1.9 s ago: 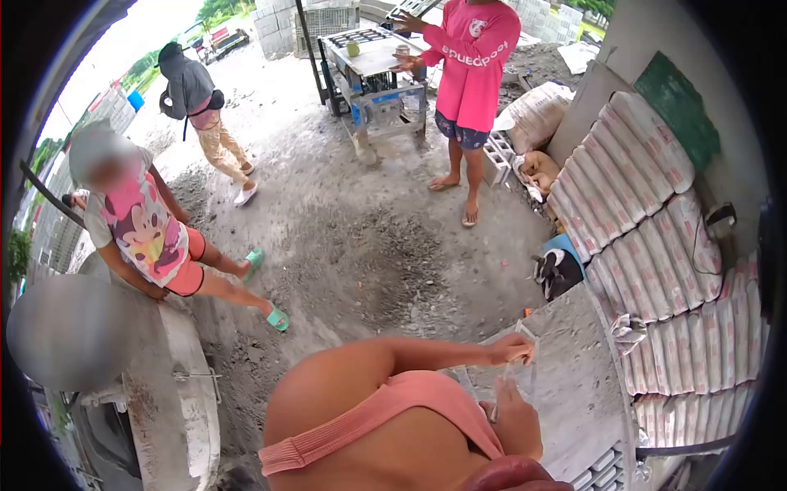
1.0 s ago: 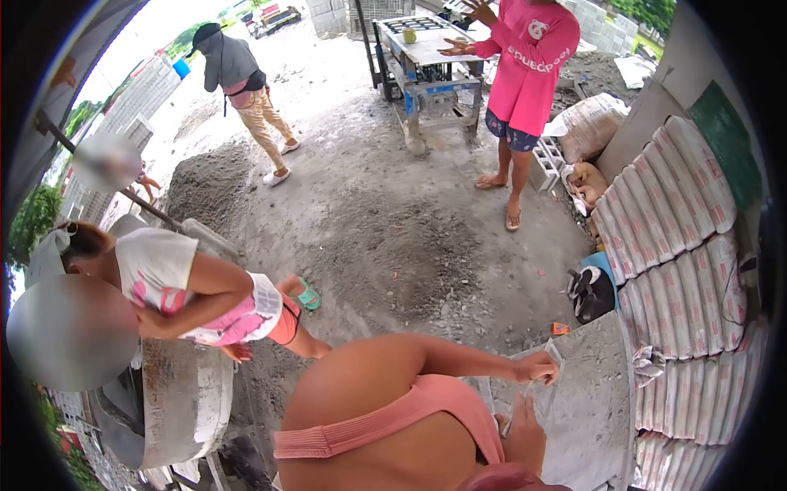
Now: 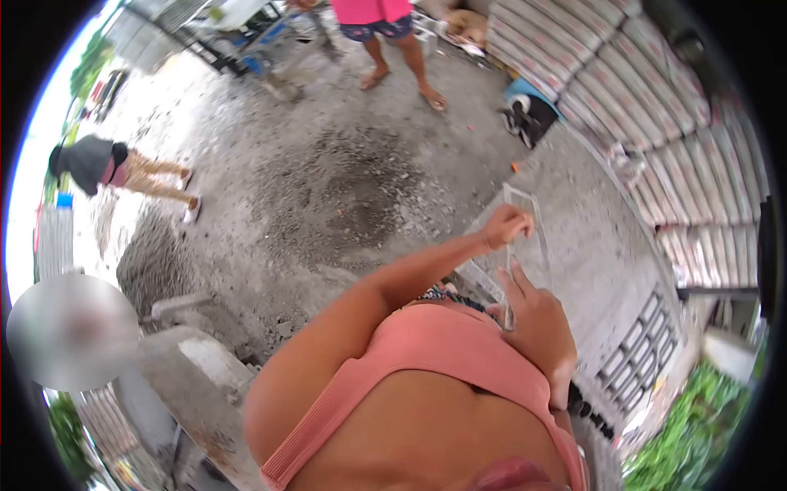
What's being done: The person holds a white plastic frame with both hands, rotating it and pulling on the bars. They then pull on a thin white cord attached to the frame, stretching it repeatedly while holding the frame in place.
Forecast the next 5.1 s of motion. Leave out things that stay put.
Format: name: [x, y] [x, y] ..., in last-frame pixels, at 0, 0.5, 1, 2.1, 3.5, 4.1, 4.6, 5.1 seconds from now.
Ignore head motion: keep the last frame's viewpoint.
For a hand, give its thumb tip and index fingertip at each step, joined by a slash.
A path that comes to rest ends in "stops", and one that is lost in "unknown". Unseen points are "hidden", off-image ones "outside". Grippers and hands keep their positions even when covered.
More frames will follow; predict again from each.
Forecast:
white ladder-shaped frame: [524, 248] [550, 280] [550, 285] [547, 289] [528, 274] [553, 239] [552, 236] [549, 255]
left hand: [527, 222]/[527, 237] [546, 244]/[529, 260] [546, 246]/[526, 266] [548, 273]/[527, 272] [558, 258]/[541, 256] [585, 220]/[566, 218] [583, 216]/[563, 214] [588, 237]/[565, 238]
right hand: [494, 313]/[508, 273] [542, 338]/[558, 343] [553, 330]/[565, 354] [527, 351]/[541, 361] [517, 364]/[491, 383] [536, 316]/[519, 331] [557, 308]/[540, 322] [556, 338]/[536, 352]

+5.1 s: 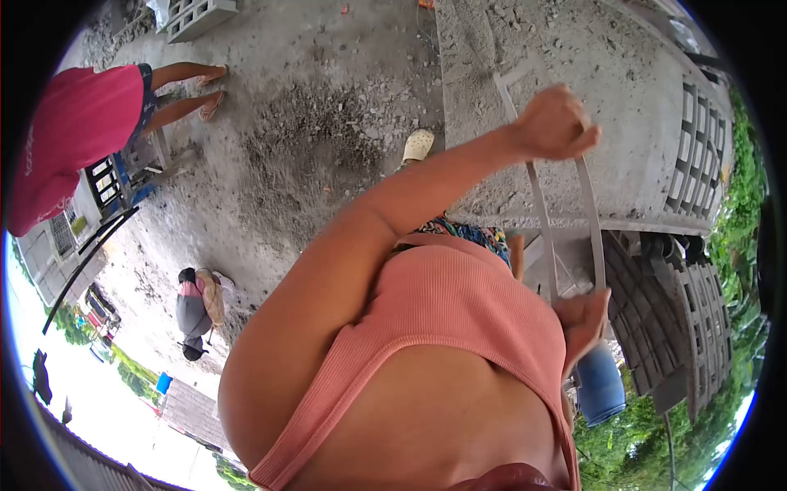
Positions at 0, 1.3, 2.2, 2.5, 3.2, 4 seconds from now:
white ladder-shaped frame: [558, 184] [555, 133] [546, 195] [556, 131] [544, 191] [545, 138]
left hand: [600, 135]/[567, 140] [585, 121]/[559, 118] [572, 167]/[551, 172] [590, 92]/[562, 97] [579, 161]/[554, 163] [579, 98]/[552, 102]
right hand: [603, 290]/[584, 319] [591, 235]/[576, 264] [580, 301]/[560, 321] [595, 236]/[572, 263] [581, 291]/[560, 311] [576, 242]/[555, 268]

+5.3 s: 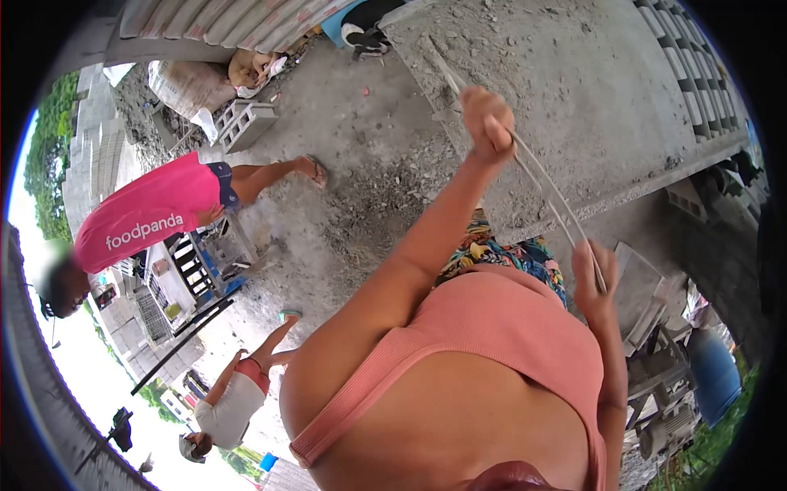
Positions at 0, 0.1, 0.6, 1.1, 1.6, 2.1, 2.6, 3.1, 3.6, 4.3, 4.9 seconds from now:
white ladder-shaped frame: [520, 153] [507, 112] [498, 86] [522, 113] [557, 168] [535, 125] [506, 106] [510, 88] [480, 86] [563, 160] [566, 171]
left hand: [493, 111]/[494, 124] [471, 51]/[475, 67] [483, 34]/[482, 50] [517, 64]/[512, 84] [578, 120]/[550, 141] [554, 81]/[530, 105] [520, 55]/[511, 83] [530, 44]/[522, 73] [497, 37]/[491, 62] [602, 128]/[570, 141] [599, 140]/[571, 152]
right hand: [577, 238]/[579, 262] [550, 176]/[552, 201] [554, 150]/[551, 180] [601, 188]/[598, 225] [630, 231]/[627, 266] [613, 187]/[615, 221] [595, 161]/[599, 200] [592, 150]/[596, 187] [561, 138]/[564, 173] [633, 236]/[631, 273] [628, 248]/[626, 280]

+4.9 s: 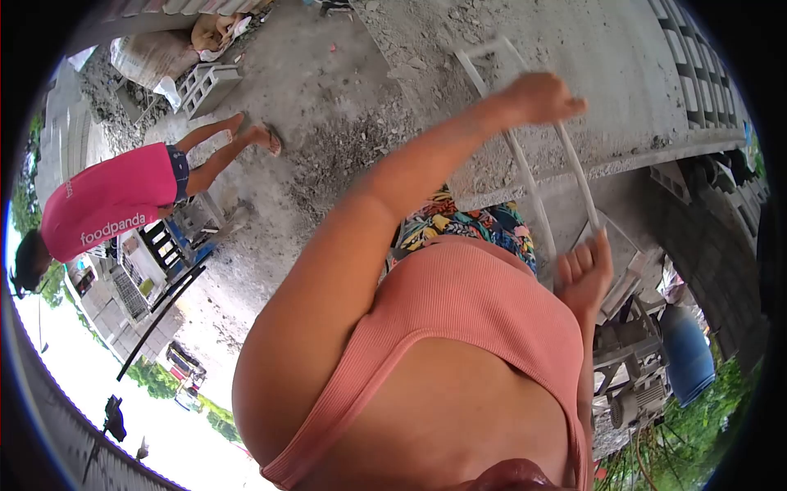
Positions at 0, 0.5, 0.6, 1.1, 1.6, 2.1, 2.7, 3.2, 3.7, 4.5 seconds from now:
white ladder-shaped frame: [537, 137] [553, 169] [527, 104] [531, 106] [540, 117] [525, 93] [527, 77] [513, 62] [506, 54] [484, 19]
left hand: [579, 107]/[545, 117] [598, 142]/[564, 150] [572, 65]/[542, 88] [571, 72]/[546, 92] [585, 90]/[552, 103] [566, 62]/[535, 80] [565, 39]/[535, 62] [552, 23]/[531, 52] [545, 15]/[528, 43] outside/[502, 2]
right hand: [602, 227]/[597, 262] [619, 260]/[612, 292] [601, 190]/[596, 226] [612, 198]/[608, 237] [620, 206]/[617, 245] [614, 183]/[614, 221] [623, 162]/[624, 201] [618, 136]/[622, 179] [615, 134]/[618, 178] [573, 83]/[573, 123]

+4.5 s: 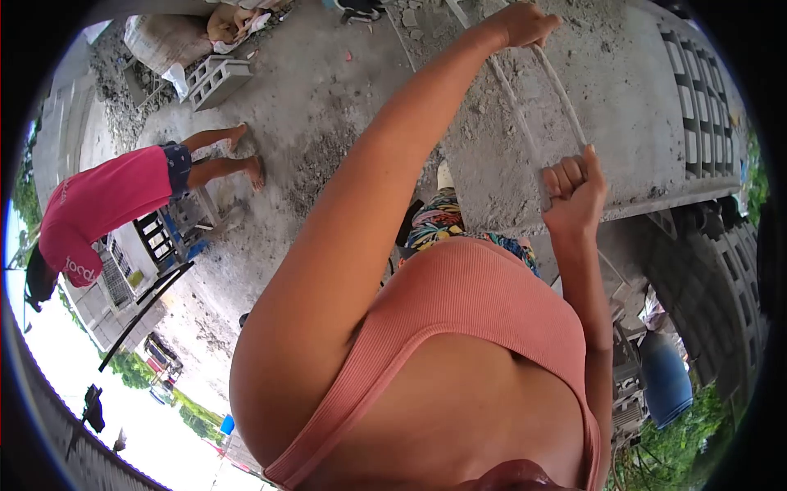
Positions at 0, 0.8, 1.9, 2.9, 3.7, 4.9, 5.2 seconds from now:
white ladder-shaped frame: [525, 71] [515, 129] [671, 109] [570, 114] [551, 92] [495, 165] [422, 196]
left hand: [559, 28]/[539, 51] [549, 92]/[523, 103] [682, 157]/[668, 140] [600, 131]/[583, 127] [565, 96]/[563, 98] [527, 205]/[523, 199] [465, 183]/[467, 183]
right hand: [596, 150]/[591, 187] [576, 210]/[567, 239] [663, 158]/[654, 149] [575, 144]/[558, 142] [557, 121]/[537, 102] [501, 182]/[491, 181] [445, 192]/[447, 202]

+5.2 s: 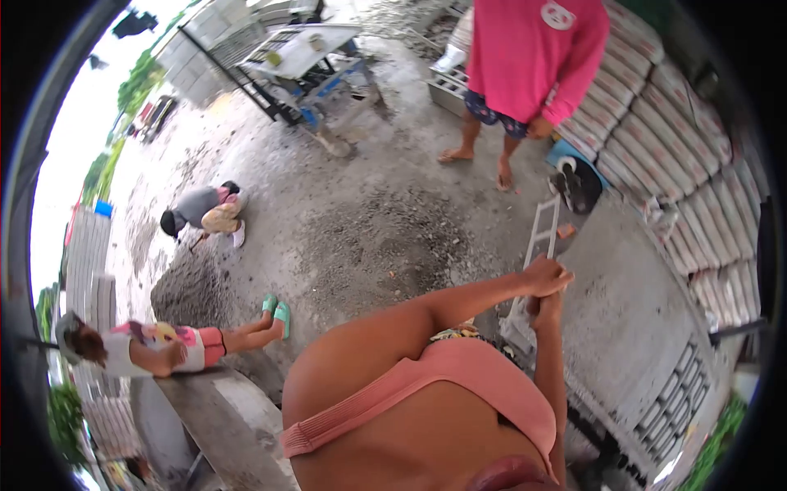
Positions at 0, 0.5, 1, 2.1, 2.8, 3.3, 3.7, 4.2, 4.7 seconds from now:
white ladder-shaped frame: [536, 264] [584, 282] [586, 288] [589, 290] stops
left hand: [568, 278]/[558, 285] [584, 322]/[591, 315] [588, 325]/[594, 314] [590, 331]/[598, 315] [587, 329]/[598, 315] [588, 328]/[600, 315] [594, 328]/[605, 316] [590, 325]/[604, 313] [587, 327]/[603, 316]
right hand: [548, 275]/[539, 283] [581, 308]/[582, 298] [582, 305]/[579, 294] [590, 311]/[581, 313] [591, 313]/[583, 314] [593, 311]/[584, 314] [596, 312]/[592, 305] stops

